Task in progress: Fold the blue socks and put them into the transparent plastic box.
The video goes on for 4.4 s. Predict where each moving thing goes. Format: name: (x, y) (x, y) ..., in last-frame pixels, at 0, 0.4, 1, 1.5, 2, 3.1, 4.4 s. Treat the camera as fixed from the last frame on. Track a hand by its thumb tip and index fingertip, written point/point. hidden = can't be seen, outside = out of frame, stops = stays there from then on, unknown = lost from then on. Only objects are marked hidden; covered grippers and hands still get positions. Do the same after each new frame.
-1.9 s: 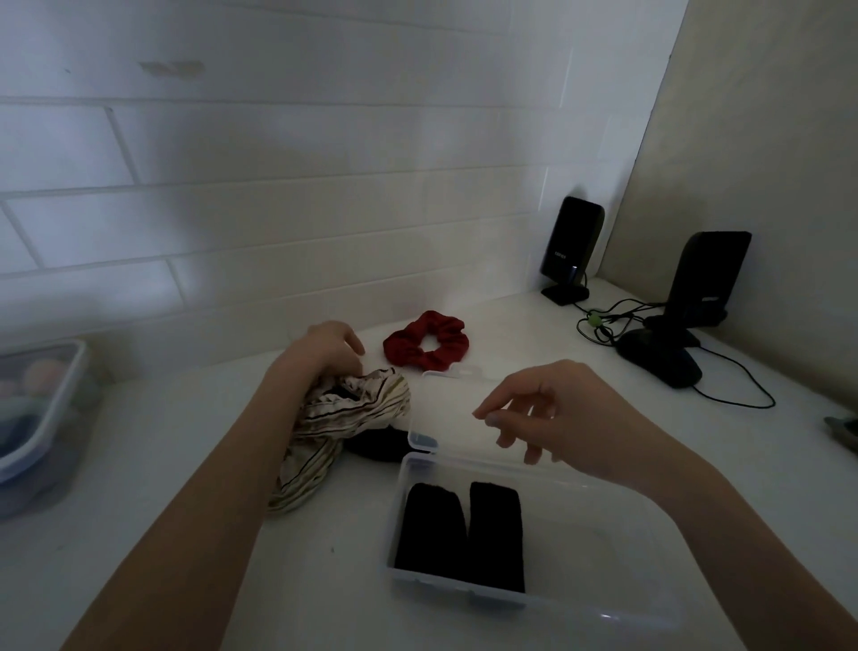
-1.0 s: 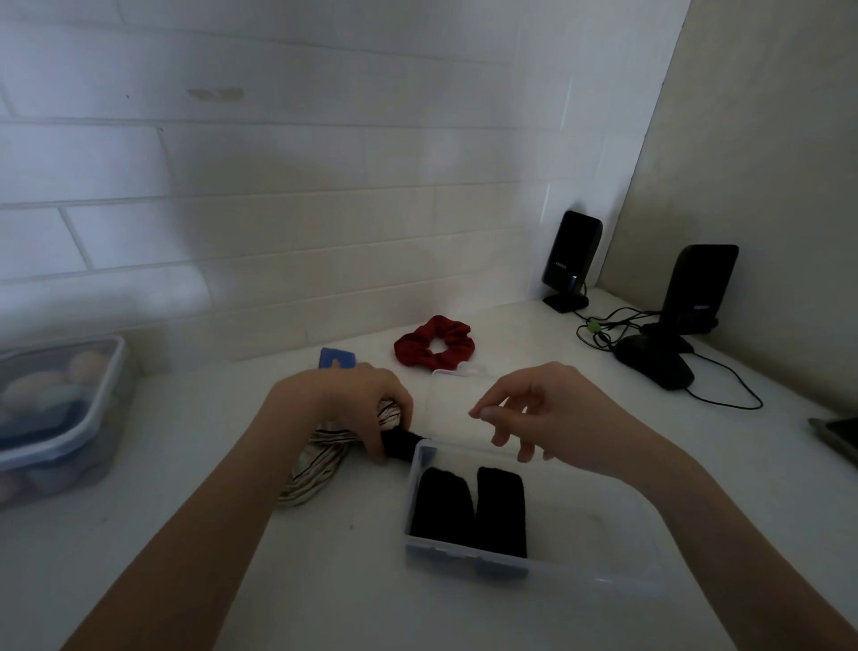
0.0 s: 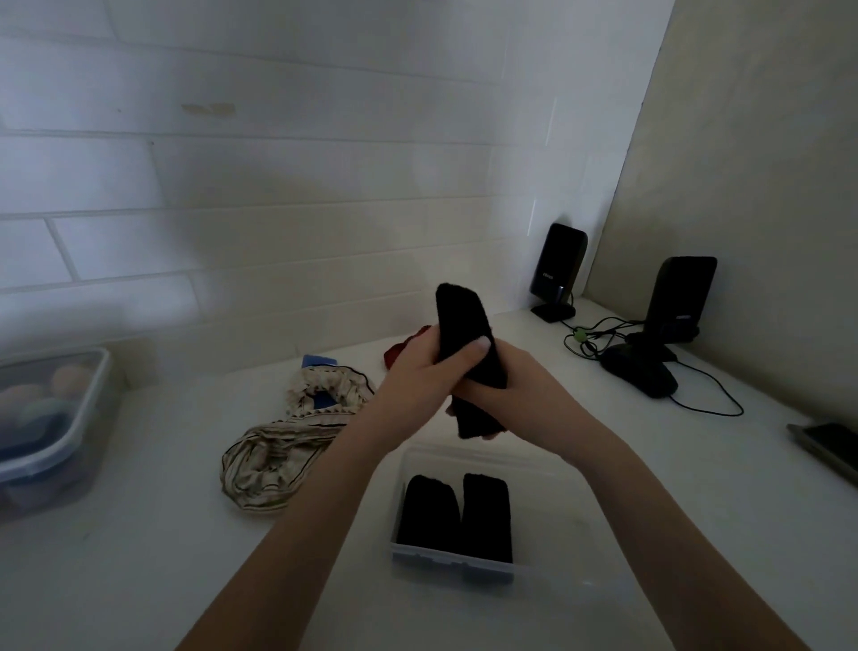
black sock: (469, 357) (452, 366) (461, 378) (474, 359) (485, 357) (522, 425) (521, 523)
left hand: (481, 336)/(484, 337) (461, 337)/(485, 334) (467, 364)/(477, 350) (461, 386)/(473, 350) (472, 381)/(460, 316) (502, 454)/(505, 421) (503, 527)/(513, 512)
right hand: (445, 377)/(445, 360) (456, 372)/(456, 369) (480, 332)/(492, 306) (471, 376)/(469, 345) (475, 380)/(472, 348) (523, 434)/(520, 408) (545, 538)/(519, 501)

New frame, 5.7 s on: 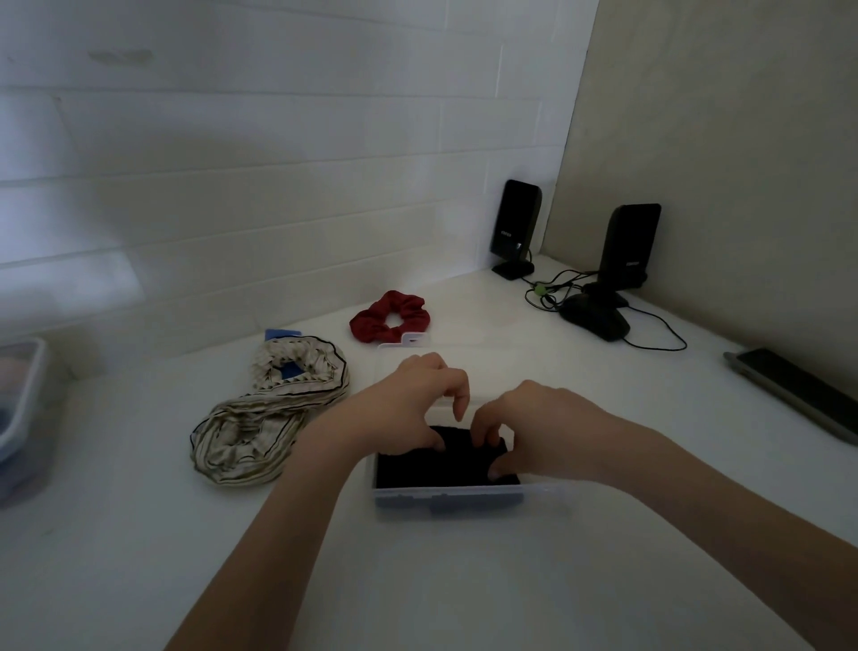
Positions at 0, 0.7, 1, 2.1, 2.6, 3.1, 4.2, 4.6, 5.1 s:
blue sock: (283, 338) (283, 338) (283, 338) (403, 291) (440, 308) (444, 310) (430, 321) (442, 344) (441, 345)
left hand: (451, 442)/(464, 410) (381, 346)/(396, 349) (260, 318)/(257, 311) (395, 263)/(396, 258) (432, 301)/(440, 287) (439, 318)/(444, 307) (437, 327)/(445, 307) (470, 377)/(465, 347) (464, 384)/(464, 322)
right hand: (485, 469)/(472, 444) (480, 346)/(482, 363) (493, 334)/(492, 350) (436, 304)/(429, 303) (445, 305)/(441, 289) (451, 313)/(436, 289) (453, 324)/(433, 278) (452, 367)/(425, 316) (454, 366)/(441, 322)

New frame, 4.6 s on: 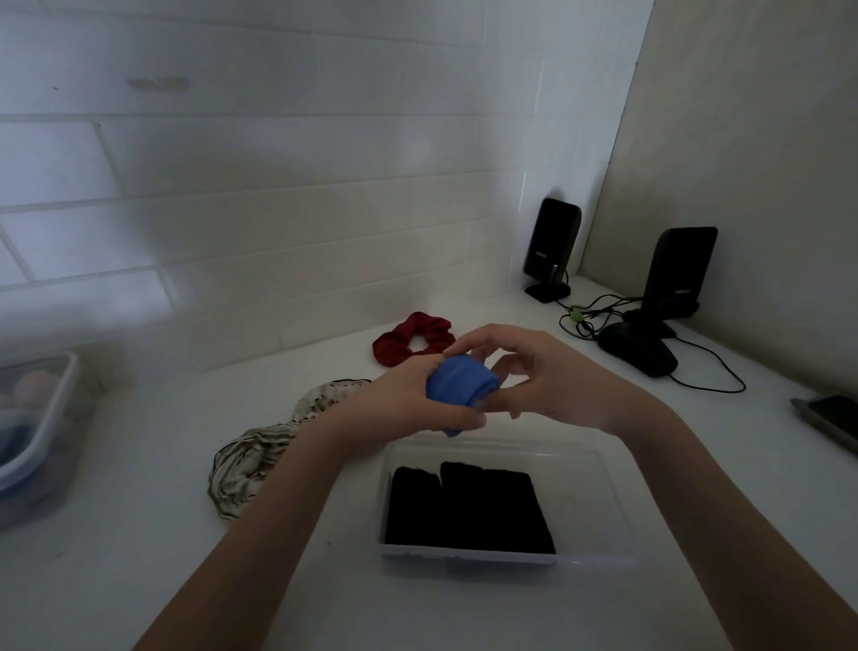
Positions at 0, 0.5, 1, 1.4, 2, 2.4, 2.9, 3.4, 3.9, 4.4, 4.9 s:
blue sock: (461, 384) (459, 386) (498, 410) (567, 492) (604, 510) (599, 523) (598, 521) (590, 525) (605, 526) (595, 517) (595, 517)
left hand: (491, 421)/(488, 385) (484, 429)/(488, 356) (495, 402)/(475, 385) (578, 464)/(584, 445) (589, 469)/(592, 463) (597, 483)/(586, 464) (591, 521)/(587, 491) (563, 518)/(591, 502) (547, 498)/(600, 524) (495, 449)/(539, 486) (458, 419)/(516, 441)
right hand: (472, 407)/(445, 351) (473, 408)/(462, 358) (499, 377)/(512, 369) (556, 355)/(551, 357) (513, 384)/(509, 384) (511, 383)/(506, 384) (505, 390)/(500, 391) (504, 402)/(494, 402) (502, 407)/(493, 407) (509, 400)/(496, 402) (513, 395)/(502, 400)

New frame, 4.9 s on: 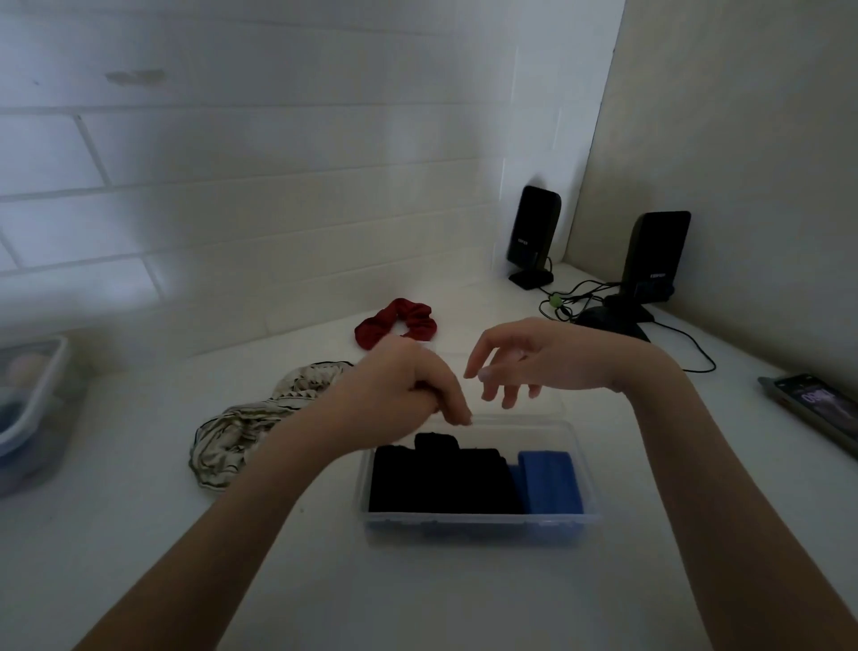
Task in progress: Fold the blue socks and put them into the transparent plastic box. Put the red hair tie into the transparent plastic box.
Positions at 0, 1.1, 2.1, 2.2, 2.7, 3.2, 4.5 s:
red scrunchie hair tie: (395, 325) (394, 329) (436, 312) (432, 321) (417, 427) (414, 471) (406, 475)
left hand: (421, 392)/(473, 412) (377, 335)/(383, 333) (446, 338)/(439, 284) (436, 344)/(443, 292) (425, 436)/(419, 380) (403, 453)/(409, 411) (383, 438)/(401, 429)
right hand: (476, 371)/(467, 376) (475, 353)/(470, 360) (448, 316)/(448, 290) (440, 318)/(453, 292) (423, 423)/(419, 394) (433, 451)/(400, 429) (417, 466)/(417, 445)

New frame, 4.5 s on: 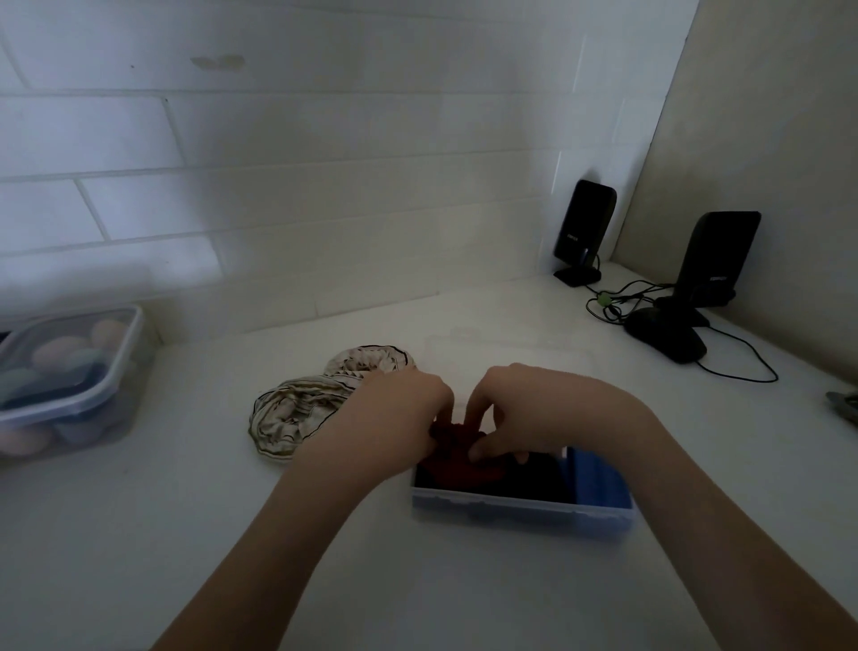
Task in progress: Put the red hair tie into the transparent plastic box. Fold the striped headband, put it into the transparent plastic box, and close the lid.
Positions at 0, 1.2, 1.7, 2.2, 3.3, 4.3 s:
red scrunchie hair tie: (460, 458) (353, 422) stops
striped cream headband: (326, 396) (320, 367) (356, 294) (394, 358) (419, 321) (443, 301)
transparent plastic box with hinged lid: (523, 478) (463, 461) (442, 462) stops
left hand: (433, 421)/(449, 415) (321, 340)/(321, 337) (345, 279)/(335, 280) (387, 257)/(429, 281) (430, 334)/(446, 317) (403, 318)/(412, 260)
right hand: (466, 451)/(465, 431) (432, 497)/(423, 478) (407, 345)/(419, 286) (415, 325)/(408, 328) (436, 309)/(419, 272) (483, 286)/(465, 272)

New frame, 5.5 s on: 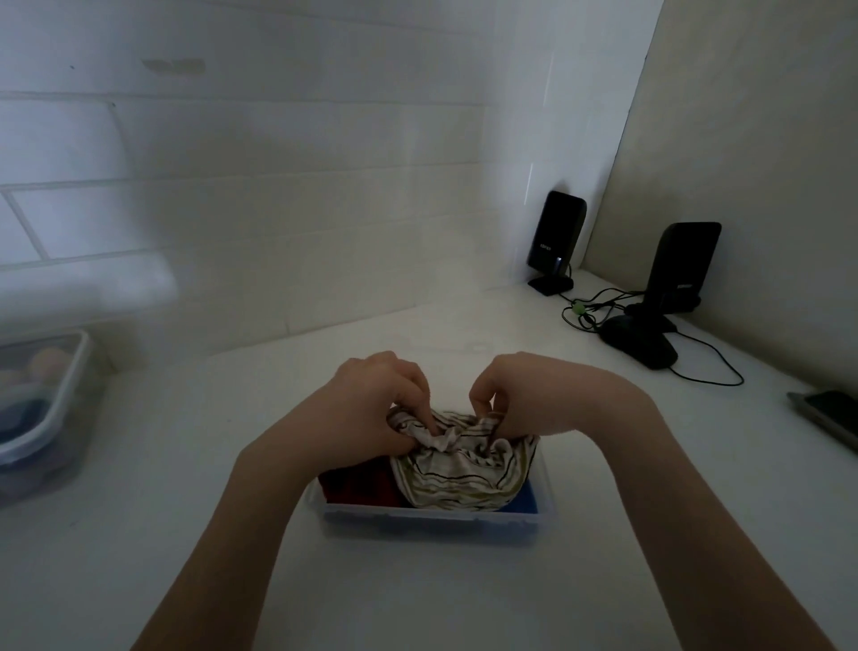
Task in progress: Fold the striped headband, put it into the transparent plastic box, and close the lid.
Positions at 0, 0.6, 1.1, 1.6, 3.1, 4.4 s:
striped cream headband: (463, 459) (459, 470) (448, 472) (449, 472) (441, 479) (456, 481)
left hand: (420, 441)/(444, 431) (414, 455)/(427, 441) (393, 453)/(421, 441) (391, 455)/(405, 451) (384, 483)/(429, 447) (391, 507)/(423, 449)
right hand: (498, 422)/(501, 429) (485, 453)/(469, 425) (480, 484)/(477, 445) (517, 442)/(481, 455) (467, 485)/(438, 458) (490, 503)/(465, 444)

